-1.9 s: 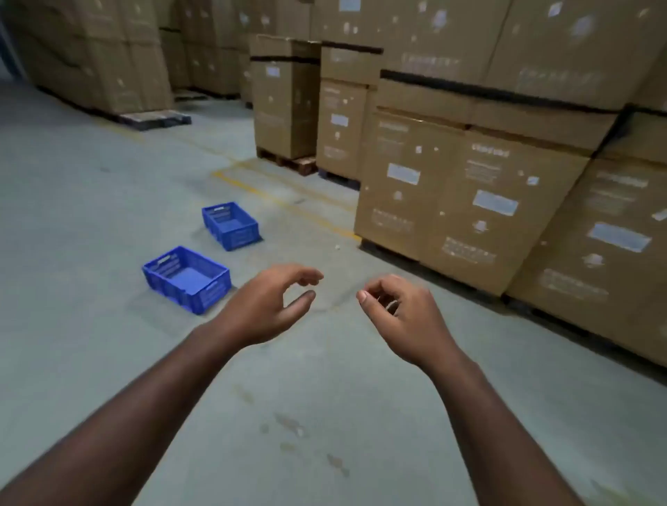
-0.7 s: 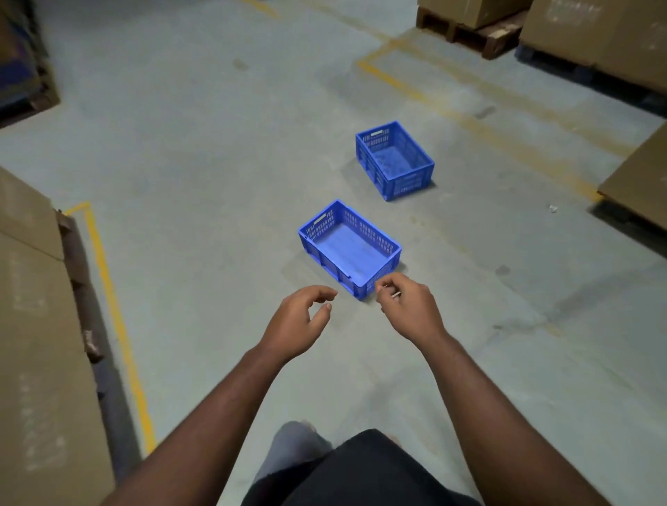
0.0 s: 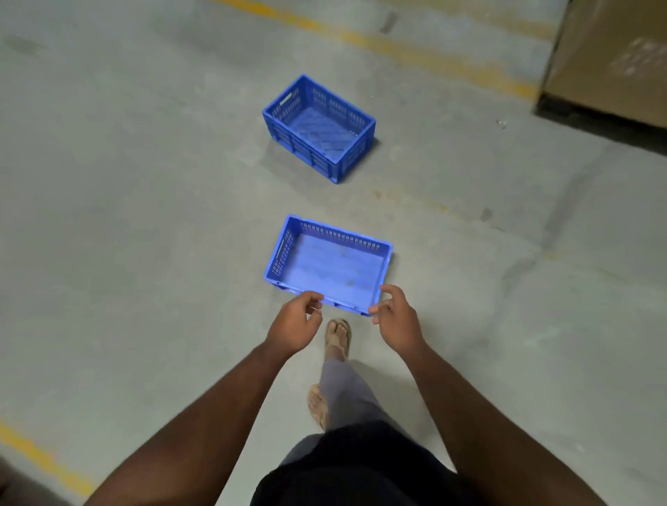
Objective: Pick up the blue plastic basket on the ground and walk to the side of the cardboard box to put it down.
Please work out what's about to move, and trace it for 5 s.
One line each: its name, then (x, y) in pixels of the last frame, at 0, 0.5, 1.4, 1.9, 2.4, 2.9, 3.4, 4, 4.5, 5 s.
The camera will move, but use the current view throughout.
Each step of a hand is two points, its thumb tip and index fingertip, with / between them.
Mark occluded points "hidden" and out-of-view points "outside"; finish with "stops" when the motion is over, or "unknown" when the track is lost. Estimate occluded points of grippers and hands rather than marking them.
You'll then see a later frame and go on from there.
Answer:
blue plastic basket with solid bottom: (329, 266) (329, 266) (327, 263) (322, 253) (375, 246) (625, 308) outside outside outside outside
left hand: (317, 313)/(321, 302) (308, 262)/(298, 251) (273, 255)/(272, 252) (234, 232)/(240, 222) (276, 196)/(279, 196) (539, 219)/(526, 222) outside outside outside outside
right hand: (382, 309)/(377, 292) (354, 275)/(373, 273) (373, 273)/(383, 273) (390, 280)/(406, 277) (485, 316)/(507, 301) outside outside outside outside outside

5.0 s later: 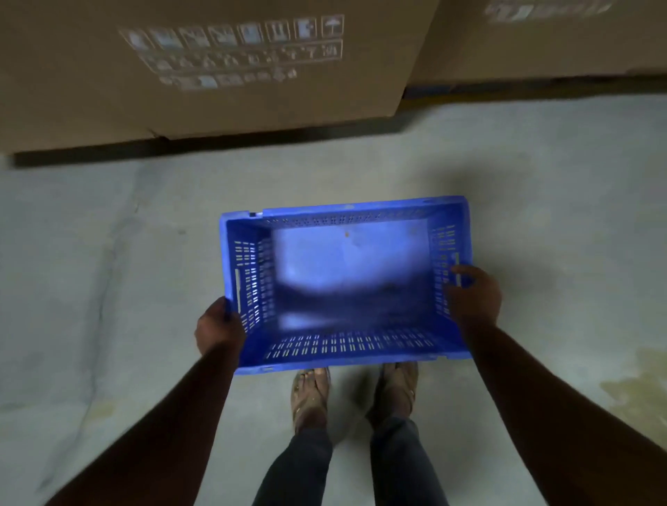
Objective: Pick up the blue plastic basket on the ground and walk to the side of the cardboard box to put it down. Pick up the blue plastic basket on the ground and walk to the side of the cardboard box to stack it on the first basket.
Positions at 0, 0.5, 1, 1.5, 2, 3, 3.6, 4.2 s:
left hand: (230, 321)/(231, 322) (251, 303)/(254, 300) (289, 309)/(290, 300) unknown
right hand: (449, 288)/(451, 274) (433, 272)/(430, 264) (427, 302)/(425, 287) unknown

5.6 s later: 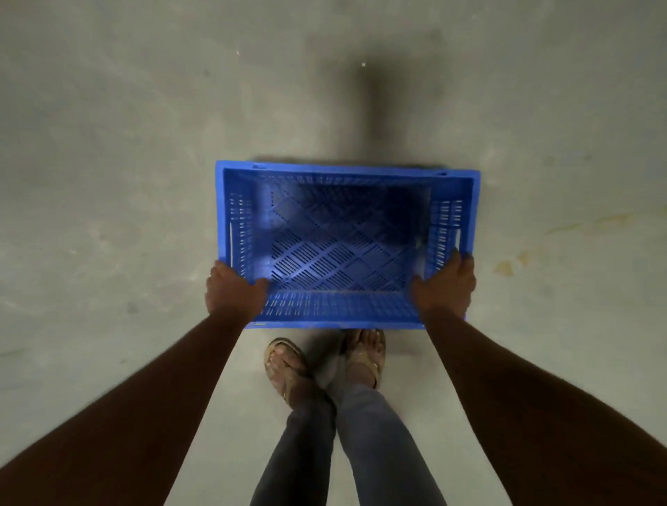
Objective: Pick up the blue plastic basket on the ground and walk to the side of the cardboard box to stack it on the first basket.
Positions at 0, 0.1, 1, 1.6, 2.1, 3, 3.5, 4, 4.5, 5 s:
blue plastic basket with lattice bottom: (346, 244) (343, 244) outside hidden hidden hidden hidden hidden outside outside
left hand: (268, 281)/(230, 275) (262, 277)/(230, 271) outside unknown

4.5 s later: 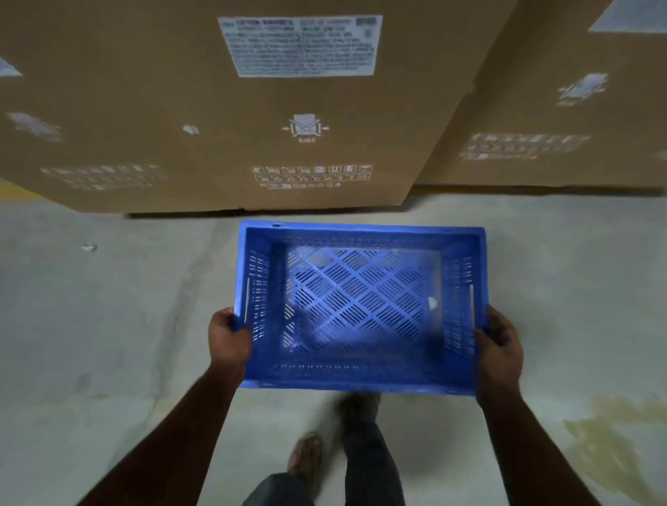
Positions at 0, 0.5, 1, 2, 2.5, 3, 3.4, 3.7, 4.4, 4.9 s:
blue plastic basket with lattice bottom: (362, 306) (363, 264) (358, 248) (365, 253) (362, 271) (366, 286) (363, 284) (363, 286) stops
left hand: (247, 334)/(243, 320) (281, 280)/(283, 270) (287, 288)/(281, 284) (287, 318)/(288, 306) (284, 342)/(282, 330) (286, 353)/(283, 340) (284, 353)/(279, 341) (283, 351)/(279, 341) (282, 354)/(281, 345) (318, 369)/(310, 352)
right hand: (471, 335)/(483, 312) (435, 286)/(441, 270) (434, 287)/(441, 283) (432, 311)/(442, 307) (437, 334)/(446, 332) (442, 351)/(450, 347) (443, 347)/(452, 344) (442, 348)/(453, 344) (442, 345)/(453, 345) (433, 366)/(452, 352)

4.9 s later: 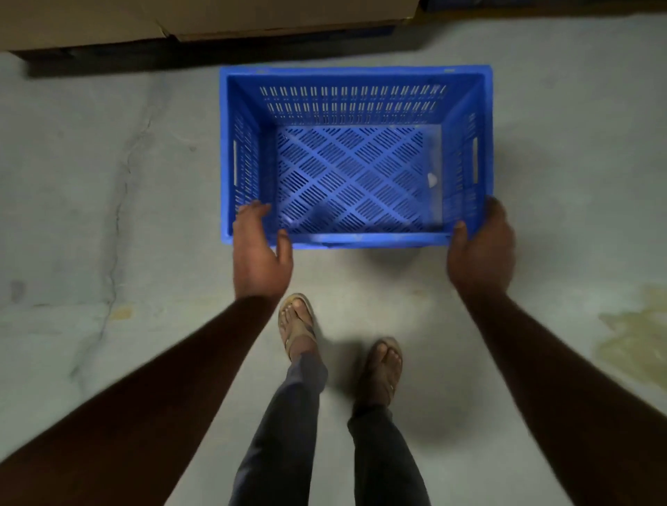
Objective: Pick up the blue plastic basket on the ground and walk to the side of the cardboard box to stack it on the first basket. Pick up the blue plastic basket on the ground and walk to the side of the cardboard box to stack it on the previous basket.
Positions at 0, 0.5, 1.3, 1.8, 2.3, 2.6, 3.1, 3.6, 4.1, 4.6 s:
left hand: (279, 234)/(266, 211) outside unknown
right hand: (461, 224)/(491, 203) outside unknown

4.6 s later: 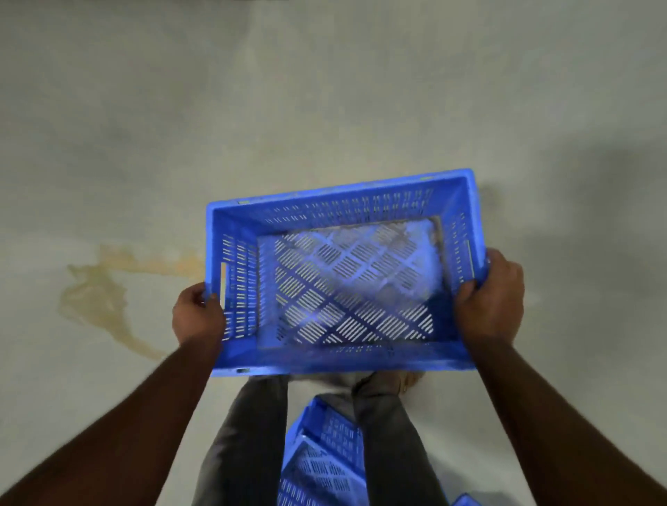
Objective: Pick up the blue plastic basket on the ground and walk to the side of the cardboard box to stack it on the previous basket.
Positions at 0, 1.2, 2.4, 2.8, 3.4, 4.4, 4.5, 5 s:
blue plastic basket with stained lattice bottom: (347, 278) outside outside outside outside outside outside outside
left hand: (212, 300)/(209, 290) outside outside outside outside outside outside outside

